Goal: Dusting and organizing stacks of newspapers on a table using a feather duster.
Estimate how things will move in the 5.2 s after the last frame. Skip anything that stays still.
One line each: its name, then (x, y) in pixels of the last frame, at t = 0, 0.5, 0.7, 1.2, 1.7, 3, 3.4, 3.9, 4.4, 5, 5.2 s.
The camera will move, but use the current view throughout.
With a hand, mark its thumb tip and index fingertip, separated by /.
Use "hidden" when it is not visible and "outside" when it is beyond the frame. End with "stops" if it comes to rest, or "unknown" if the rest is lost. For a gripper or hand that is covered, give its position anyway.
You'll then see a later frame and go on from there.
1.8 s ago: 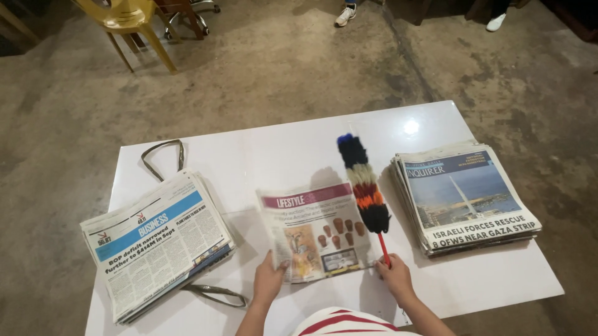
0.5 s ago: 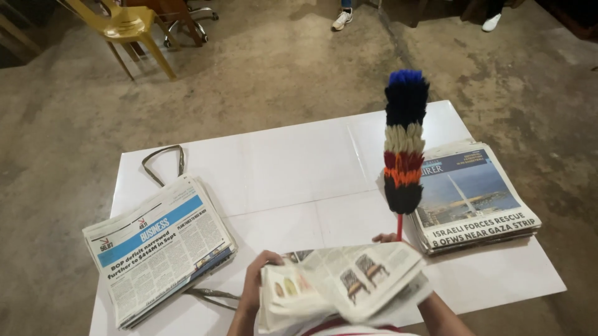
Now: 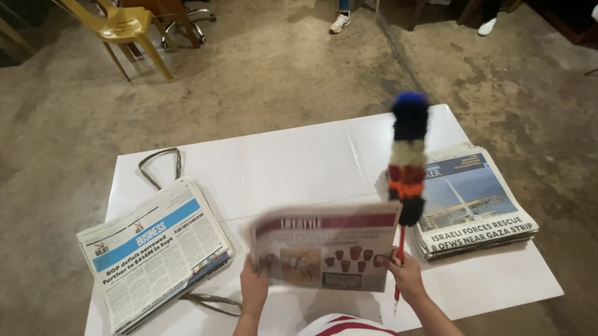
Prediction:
multicolored feather duster with red handle: (406, 189) (380, 197) (384, 192) (381, 210) stops
Lifestyle newspaper with magenta banner: (325, 249) (327, 270) (318, 282) (315, 286) (320, 280) (321, 238) (316, 212) (314, 230) (307, 234) (320, 237) (319, 236)
left hand: (270, 261)/(265, 254) (330, 247)/(317, 200) (321, 242)/(311, 240) (316, 239)/(320, 231) (328, 240)/(332, 239) (322, 246)/(322, 258) (321, 280)/(323, 280) (355, 318)/(349, 313) (330, 310)/(344, 297) (256, 277)/(278, 253) (281, 276)/(279, 257)
right hand: (381, 259)/(398, 268) (365, 273)/(368, 269) (372, 266)/(371, 264) (384, 256)/(392, 244) (369, 270)/(357, 266) (379, 245)/(376, 237) (366, 242)/(400, 214) (359, 277)/(344, 271) (363, 281)/(342, 275) (370, 269)/(364, 260) (380, 253)/(375, 249)

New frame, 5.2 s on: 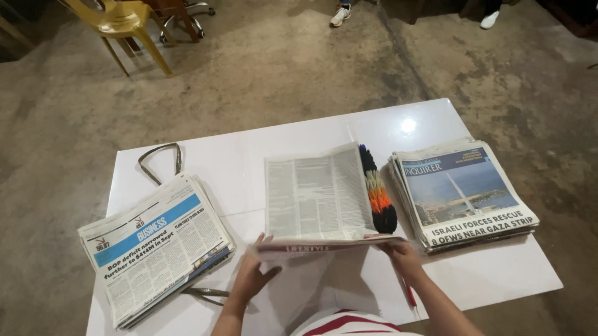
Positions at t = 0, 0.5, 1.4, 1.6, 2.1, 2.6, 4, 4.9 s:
Lifestyle newspaper with magenta banner: (320, 229) (317, 239) (310, 237) (310, 240) (312, 246) (312, 243) (346, 266) (332, 222)
left hand: (282, 268)/(280, 250) (273, 271)/(275, 268) (263, 265)/(260, 260) (265, 267)/(258, 264) (265, 271)/(260, 269) (278, 250)/(253, 231) (317, 245)/(320, 239) (272, 227)/(272, 224)
right hand: (381, 245)/(375, 242) (377, 266)/(373, 259) (366, 257)/(373, 255) (365, 260)/(374, 256) (371, 256)/(378, 259) (362, 260)/(369, 258) (386, 246)/(389, 243) (403, 232)/(411, 207)

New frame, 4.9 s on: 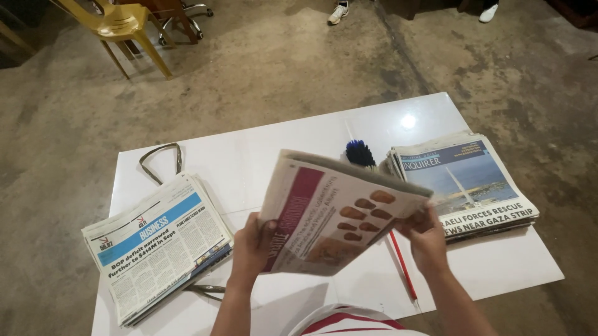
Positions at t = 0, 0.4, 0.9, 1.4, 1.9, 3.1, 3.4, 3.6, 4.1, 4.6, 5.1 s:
Lifestyle newspaper with magenta banner: (332, 217) (338, 226) (332, 258) (336, 265) (344, 263) (340, 249) (329, 247) (327, 238) (321, 221) (330, 237) (333, 253)
left hand: (273, 222)/(273, 220) (277, 228)/(278, 227) (319, 241)/(299, 209) (331, 234)/(327, 234) (322, 243)/(321, 235) (273, 234)/(271, 225) (269, 219)/(265, 219) (271, 209)/(262, 211) (255, 191)/(256, 190) (326, 209)/(328, 208) (352, 231)/(358, 223)
right hand: (402, 226)/(411, 200) (410, 220)/(408, 207) (378, 233)/(369, 225) (366, 239)/(364, 248) (378, 237)/(369, 237) (417, 224)/(406, 219) (407, 223)/(437, 196) (404, 216)/(407, 192) (388, 203)/(384, 195) (372, 214)/(367, 222) (362, 235)/(358, 224)

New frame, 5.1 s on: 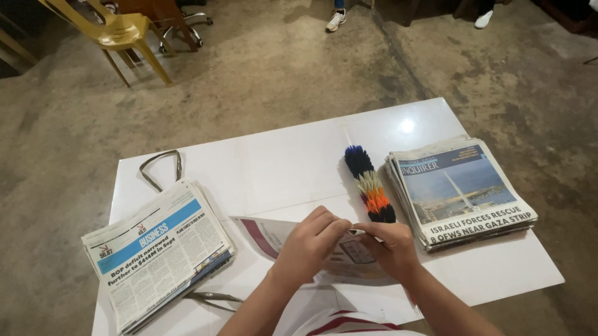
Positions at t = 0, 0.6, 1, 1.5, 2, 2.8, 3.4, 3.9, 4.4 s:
Lifestyle newspaper with magenta banner: (327, 257) (325, 271) (292, 249) (314, 263) (331, 234) (315, 240) (335, 207) (308, 233) (306, 237)
left hand: (345, 234)/(351, 226) (337, 238)/(340, 239) (280, 210)/(283, 205) (339, 240)/(340, 220) (267, 214)/(277, 204) (273, 220)/(277, 211) (271, 228)/(254, 205) (335, 278)/(339, 253) (291, 267)/(281, 247)
right hand: (357, 238)/(352, 228) (346, 252)/(341, 245) (365, 247)/(358, 244) (367, 246)/(354, 239) (394, 229)/(404, 202) (384, 247)/(377, 227) (386, 217)/(382, 222) (354, 234)/(350, 236) (350, 242)/(348, 243)

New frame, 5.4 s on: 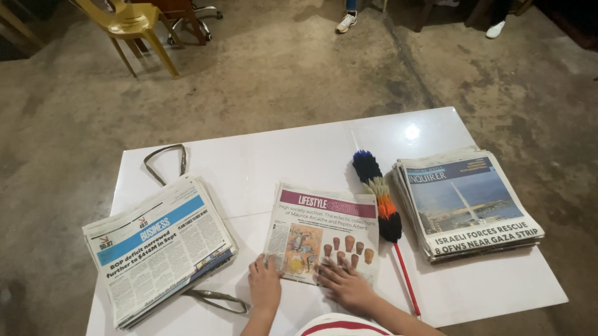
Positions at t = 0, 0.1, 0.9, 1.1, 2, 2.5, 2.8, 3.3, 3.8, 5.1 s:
multicolored feather duster with red handle: (385, 206) (385, 206) (385, 206) (385, 206) (294, 258) (371, 196) (312, 244) (355, 200) (306, 194) (297, 200)
Lifestyle newspaper with magenta banner: (324, 237) (322, 236) (322, 236) (321, 238) (293, 208) (292, 213) (291, 213) (293, 211) (219, 209) (173, 239)
left hand: (281, 270)/(273, 256) (274, 268)/(270, 254) (268, 261)/(258, 256) (271, 261)/(267, 257) (261, 258)/(260, 247) (260, 256)/(264, 254) (268, 258)/(267, 255) (267, 257)/(267, 250) (178, 260)/(184, 252) (132, 299)/(121, 298)
right hand: (323, 295)/(314, 273) (330, 295)/(322, 274) (348, 285)/(343, 264) (349, 286)/(343, 265) (351, 284)/(339, 268) (395, 257)/(392, 236) (363, 279)/(352, 263) (383, 258)/(381, 239) (329, 260)/(329, 244) (316, 264)/(321, 252)

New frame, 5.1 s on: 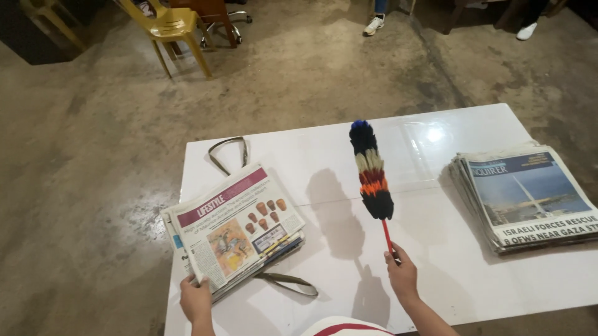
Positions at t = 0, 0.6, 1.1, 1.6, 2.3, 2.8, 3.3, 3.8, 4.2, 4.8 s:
multicolored feather duster with red handle: (375, 188) (477, 181) outside (523, 230) (554, 216) (395, 261) (439, 196) (431, 203) (443, 199) (449, 201)
Inquirer newspaper with blue cover photo and colorful back page: (531, 194) (531, 194) (531, 194) (531, 194) (402, 171) (377, 218) (379, 220) stops
left hand: (203, 281)/(192, 279) (311, 231)/(308, 215) (515, 243)/(523, 219) (494, 248)/(491, 251) (404, 224)/(397, 219) (369, 282)/(368, 276) (354, 274)/(338, 236) (367, 277)/(360, 243) (392, 271)/(394, 252) (390, 262)/(392, 265)
right hand: (387, 253)/(389, 243) (473, 245)/(462, 248) (589, 265)/(582, 258) (546, 261)/(540, 267) (557, 258)/(546, 252) (449, 294)/(429, 275) (470, 249)/(466, 226) (470, 256)/(460, 237) (474, 247)/(475, 237) (448, 255)/(447, 256)

